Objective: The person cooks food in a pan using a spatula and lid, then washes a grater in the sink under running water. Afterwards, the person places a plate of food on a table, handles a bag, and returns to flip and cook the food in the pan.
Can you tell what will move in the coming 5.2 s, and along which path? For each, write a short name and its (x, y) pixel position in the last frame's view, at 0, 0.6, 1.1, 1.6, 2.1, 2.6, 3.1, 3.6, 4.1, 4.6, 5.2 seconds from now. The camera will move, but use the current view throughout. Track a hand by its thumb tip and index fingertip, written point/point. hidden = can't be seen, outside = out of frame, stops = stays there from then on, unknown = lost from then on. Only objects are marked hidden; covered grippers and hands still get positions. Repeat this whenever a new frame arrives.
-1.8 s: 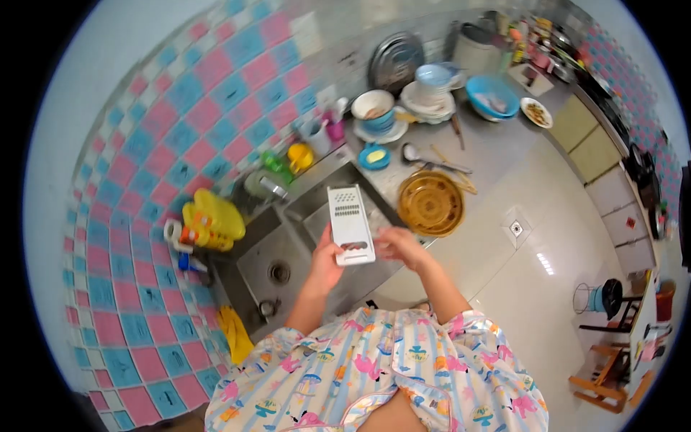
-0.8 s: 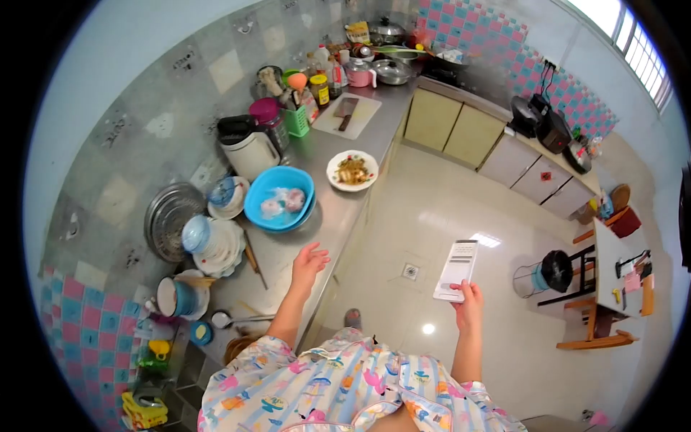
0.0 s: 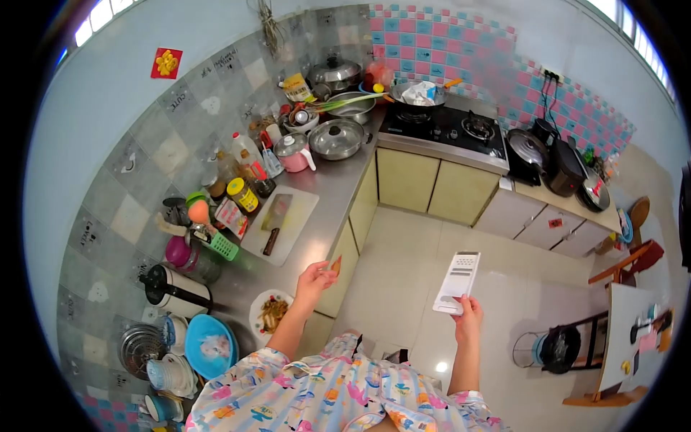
white flat grater: (458, 282) (413, 157) (374, 110) (361, 113) (357, 108) (357, 108) (357, 108) hidden hidden hidden hidden
left hand: (326, 275)/(327, 263) (330, 157)/(331, 155) (360, 112)/(359, 111) (356, 117)/(353, 119) (366, 130)/(363, 130) (387, 160)/(382, 159) (458, 160)/(456, 162) (537, 170)/(536, 172) (558, 157)/(556, 158) (578, 164)/(579, 160) (585, 166)/(584, 161)
right hand: (466, 296)/(461, 296) (422, 151)/(419, 156) (385, 96)/(381, 99) (373, 99)/(369, 103) (401, 127)/(400, 129) (429, 156)/(428, 160) (497, 167)/(498, 172) (563, 208)/(561, 210) (580, 192)/(578, 195) (588, 194)/(587, 195) (588, 170)/(590, 168)

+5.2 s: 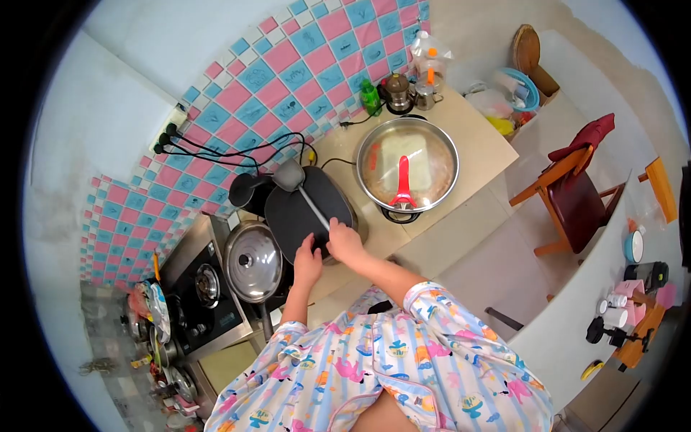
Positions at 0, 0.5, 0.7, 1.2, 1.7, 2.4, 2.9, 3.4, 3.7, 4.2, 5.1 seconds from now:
metal spatula: (307, 198) (452, 150) (481, 162) (493, 156) (468, 158) (445, 183) (421, 171) (438, 143) (432, 161) (431, 173) (482, 151)
glass lid with red handle: (407, 164) (407, 164) (406, 163) (409, 157) (346, 144) (326, 175) (316, 183) (316, 187) (320, 183) (328, 181) (403, 155)
square flatbread: (405, 162) (405, 162) (405, 162) (405, 162) (405, 162) (394, 154) (390, 153) (406, 131) (411, 150) (410, 157) (412, 160)
left hand: (317, 249)/(311, 234) (379, 175)/(376, 167) (410, 162)/(399, 156) (400, 144)/(395, 154) (345, 138)/(354, 146) (321, 178)/(327, 192) (314, 184)/(320, 196) (315, 188)/(320, 202) (319, 185)/(322, 200) (325, 183)/(328, 198) (400, 139)/(395, 151)
right hand: (331, 242)/(336, 228) (457, 198)/(460, 188) (483, 210)/(485, 202) (507, 194)/(507, 195) (492, 159)/(488, 158) (473, 185)/(466, 183) (437, 183)/(437, 186) (463, 169)/(460, 153) (461, 188)/(457, 174) (451, 183)/(447, 176) (503, 177)/(500, 169)

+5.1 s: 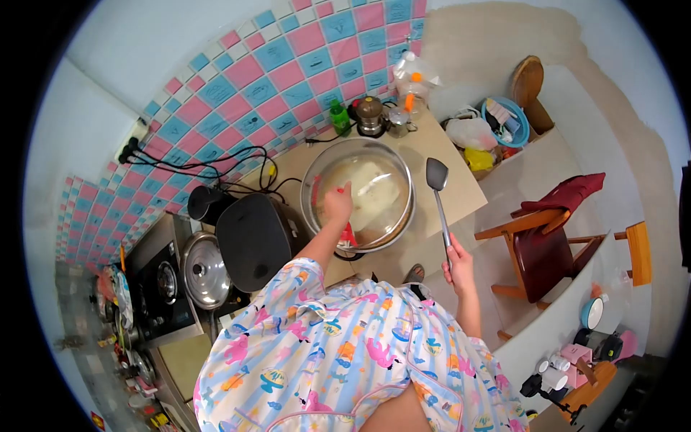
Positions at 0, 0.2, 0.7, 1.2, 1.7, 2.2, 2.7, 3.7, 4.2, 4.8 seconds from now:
metal spatula: (439, 204) (445, 210) (440, 199) (429, 188) (421, 183) (443, 172) stops
glass lid with red handle: (356, 193) (361, 199) (365, 199) (367, 196) (366, 196) (382, 193) stops
left hand: (350, 183)/(343, 194) (362, 190)/(353, 199) (366, 192)/(357, 202) (361, 192)/(357, 200) (358, 193)/(355, 201) (345, 229)/(326, 218) (214, 384)/(205, 381) outside outside outside
right hand: (450, 247)/(450, 235) (456, 253)/(457, 240) (454, 235)/(456, 223) (437, 211)/(440, 207) (422, 216)/(425, 209) (391, 246)/(389, 233) (237, 361)/(226, 356) (201, 428)/(200, 426) outside outside

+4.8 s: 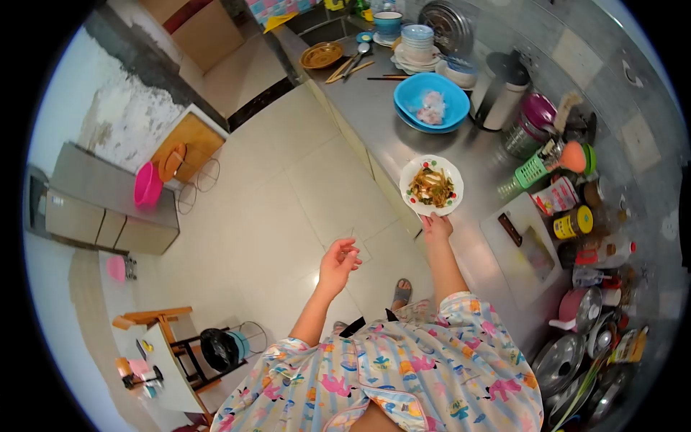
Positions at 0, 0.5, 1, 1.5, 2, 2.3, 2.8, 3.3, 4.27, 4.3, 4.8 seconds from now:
white plate of stir-fried vegetables: (431, 186) (345, 230) (181, 393) (186, 430) outside outside outside (149, 428) (139, 382) stops
left hand: (355, 252)/(354, 241) (254, 314)/(254, 305) (190, 414)/(189, 406) outside outside outside outside outside (145, 390)/(146, 387) (145, 390)/(147, 388) (136, 408)/(132, 403)
right hand: (432, 211)/(435, 208) (368, 258)/(368, 248) (191, 391)/(192, 387) (186, 420)/(187, 418) outside outside (162, 429)/(162, 428) (141, 410)/(140, 408) (131, 394)/(130, 393) (131, 393)/(129, 392) (121, 401)/(121, 400)

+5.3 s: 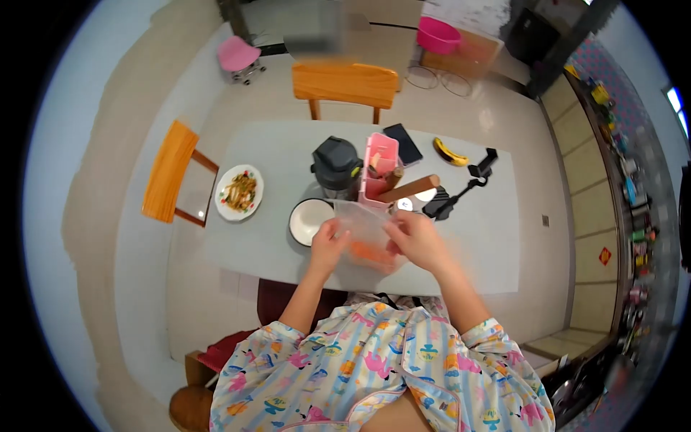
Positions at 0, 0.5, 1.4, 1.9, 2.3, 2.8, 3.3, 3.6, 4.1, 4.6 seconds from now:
metal spatula: (372, 424) (372, 424) (372, 424) (372, 424) (372, 424) (372, 424) (387, 420) (384, 417) (448, 419) (441, 420)
glass lid with red handle: outside outside outside outside outside outside (441, 419) (441, 421) outside outside
clear zip bag with orange contents: (367, 238) (369, 256) stops
left hand: (347, 233)/(342, 218) (403, 240)/(392, 226) (583, 327)/(586, 325) (571, 378)/(571, 379) (524, 425)/(523, 427) outside outside outside outside outside
right hand: (388, 231)/(392, 225) (488, 259)/(489, 260) (557, 362)/(559, 361) (510, 411)/(507, 416) outside (437, 422)/(428, 423) (430, 423)/(422, 424) (433, 423)/(431, 421) (486, 423)/(477, 430) (482, 428)/(477, 431)

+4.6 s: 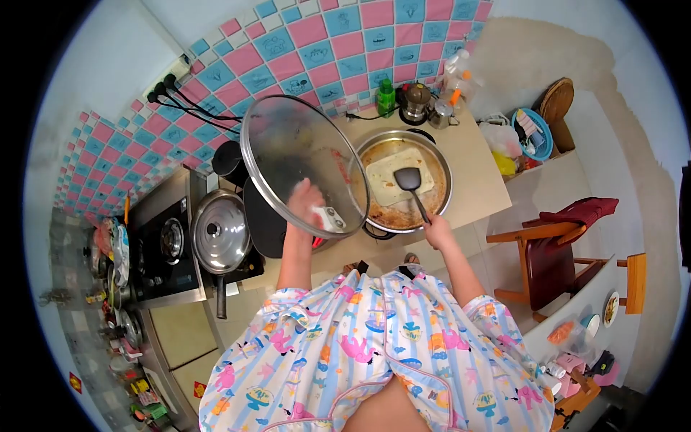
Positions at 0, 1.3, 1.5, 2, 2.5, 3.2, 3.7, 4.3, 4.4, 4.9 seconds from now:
metal spatula: (418, 200) (408, 206) (404, 209) (427, 185) (425, 187) (397, 201) (418, 189) (422, 212) (423, 215) (398, 208)
glass lid with red handle: (304, 166) (303, 176) (302, 178) (303, 178) (305, 176) (308, 176) (311, 174) (326, 170) stops
square flatbread: (399, 176) (390, 161) (388, 164) (411, 155) (393, 185) (398, 177) (401, 180) (392, 163) (391, 163) (391, 157)
left hand: (306, 179)/(304, 191) (309, 189)/(308, 202) (307, 192)/(306, 203) (307, 191)/(306, 203) (309, 189)/(308, 200) (309, 189)/(308, 204) (311, 188)/(310, 201) (325, 181)/(324, 191) stops
right hand: (425, 223)/(422, 214) (426, 226)/(420, 223) (417, 226)/(414, 220) (438, 218)/(439, 208) (437, 228)/(439, 212) (410, 222)/(405, 212) (432, 208)/(429, 200) (442, 225)/(434, 223) (441, 229)/(434, 227) (409, 227)/(403, 221)

